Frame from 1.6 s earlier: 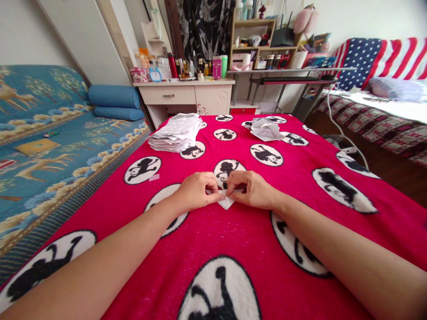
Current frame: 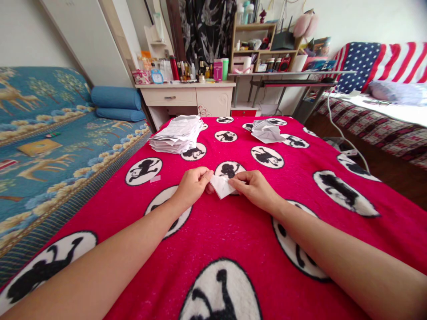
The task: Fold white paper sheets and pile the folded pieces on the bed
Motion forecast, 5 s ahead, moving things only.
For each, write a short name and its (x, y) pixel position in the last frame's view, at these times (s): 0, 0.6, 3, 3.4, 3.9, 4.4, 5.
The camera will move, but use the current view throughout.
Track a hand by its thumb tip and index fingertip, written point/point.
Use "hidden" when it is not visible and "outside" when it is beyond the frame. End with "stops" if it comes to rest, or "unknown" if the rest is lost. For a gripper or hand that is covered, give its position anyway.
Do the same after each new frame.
small folded white paper: (222, 186) (219, 173) (221, 172) (224, 177) (225, 177) (229, 182) (230, 185)
left hand: (215, 172)/(213, 184) (222, 180)/(217, 172) (217, 171)/(215, 181) (220, 172)/(217, 182) (219, 173)/(218, 182) (220, 177)/(221, 176) (227, 194)/(224, 185)
right hand: (229, 181)/(240, 193) (223, 182)/(228, 192) (231, 257)/(228, 261) (232, 173)/(227, 174) (232, 172)/(229, 174) (225, 182)/(224, 180) (232, 181)/(228, 175)

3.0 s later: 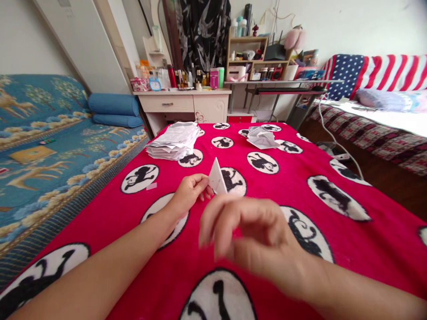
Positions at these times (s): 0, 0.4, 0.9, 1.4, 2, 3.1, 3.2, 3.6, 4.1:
small folded white paper: (217, 179) (220, 184) (221, 184) (225, 189) (226, 191) (221, 199) (223, 191) (215, 185) (216, 183)
left hand: (213, 178)/(211, 188) (216, 179)/(214, 189) (215, 179)/(214, 189) (216, 183)/(218, 183) (223, 201)/(220, 192) (224, 194)/(221, 188) (224, 193)/(221, 184) (213, 181)/(209, 184) (217, 181)/(216, 185)
right hand: (226, 267)/(223, 271) (227, 180)/(223, 181) (227, 179)/(225, 181) (221, 189)/(220, 187) (228, 188)/(225, 181) (222, 184)/(227, 192) (227, 179)/(230, 187) (218, 187)/(225, 195) (218, 189)/(225, 197)

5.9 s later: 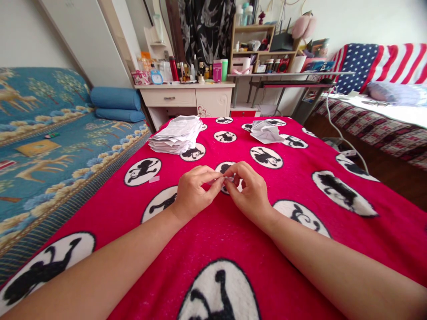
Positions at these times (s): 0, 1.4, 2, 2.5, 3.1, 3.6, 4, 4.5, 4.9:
small folded white paper: (225, 180) (220, 175) (220, 175) (218, 174) (220, 172) (222, 166) (250, 147) (271, 140) (266, 141)
left hand: (222, 180)/(225, 178) (203, 170)/(208, 167) (218, 184)/(221, 180) (218, 184)/(219, 177) (214, 181)/(212, 176) (215, 182)/(215, 163) (215, 181)/(215, 167) stops
right hand: (229, 181)/(227, 179) (238, 172)/(240, 171) (237, 174)/(232, 171) (233, 180)/(228, 178) (233, 178)/(228, 178) (235, 174)/(230, 171) (252, 159)/(256, 147) (265, 144)/(279, 140) (262, 147)/(269, 147)

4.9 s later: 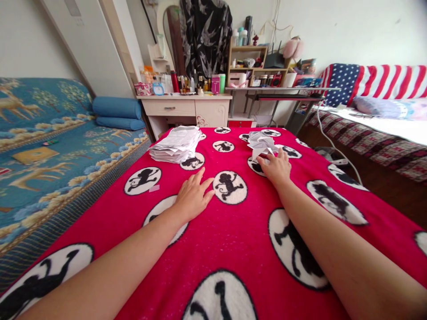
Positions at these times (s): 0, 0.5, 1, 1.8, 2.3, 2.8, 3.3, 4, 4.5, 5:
white printed paper sheet: hidden hidden hidden hidden (178, 137) (179, 137) (188, 152) (204, 183) (206, 182) (208, 184)
left hand: (214, 190)/(213, 179) (214, 191)/(213, 179) (214, 191)/(214, 180) (215, 190)/(214, 180) (214, 190)/(215, 179) (176, 144)/(177, 139) unknown
right hand: (258, 157)/(265, 156) (258, 154)/(271, 147) (256, 152)/(264, 147) (251, 153)/(259, 151) (244, 165)/(249, 164) (234, 173)/(240, 169) (234, 173)/(240, 169) (241, 172)/(239, 167) (233, 190)/(222, 176) (231, 196)/(226, 201)

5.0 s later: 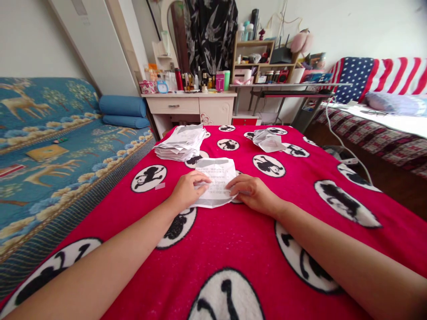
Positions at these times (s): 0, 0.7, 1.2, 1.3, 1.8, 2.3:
white printed paper sheet: (214, 182) (225, 187) (224, 187) (225, 188) (225, 184) (225, 176)
left hand: (208, 186)/(212, 183) (220, 202)/(222, 195) (220, 202)/(222, 195) (220, 202)/(222, 195) (217, 222)/(228, 197) (210, 180)/(207, 170)
right hand: (237, 195)/(232, 199) (258, 216)/(248, 217) (256, 218)/(248, 216) (256, 216)/(246, 213) (253, 206)/(251, 206) (247, 186)/(247, 168)

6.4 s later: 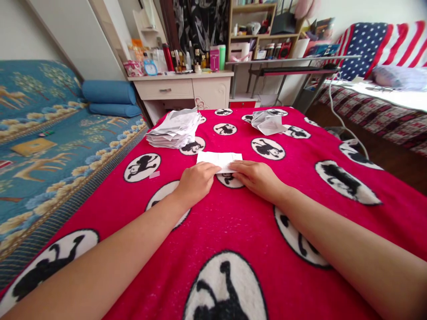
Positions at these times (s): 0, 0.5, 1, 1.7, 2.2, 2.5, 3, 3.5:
white printed paper sheet: (220, 162) (231, 169) (231, 175) (228, 175) (230, 180) (231, 179) (236, 175) (238, 169)
left hand: (213, 174)/(221, 170) (229, 191)/(230, 181) (225, 177)/(223, 155) (215, 171)/(213, 166) (206, 179)/(214, 169) (217, 177)/(216, 170) (217, 177)/(207, 182) (215, 170)/(205, 179)
right hand: (236, 174)/(227, 170) (257, 162)/(247, 160) (244, 169)/(243, 145) (238, 172)/(233, 153) (235, 169)/(234, 165) (237, 168)/(237, 165) (243, 162)/(245, 166) (250, 155)/(258, 166)

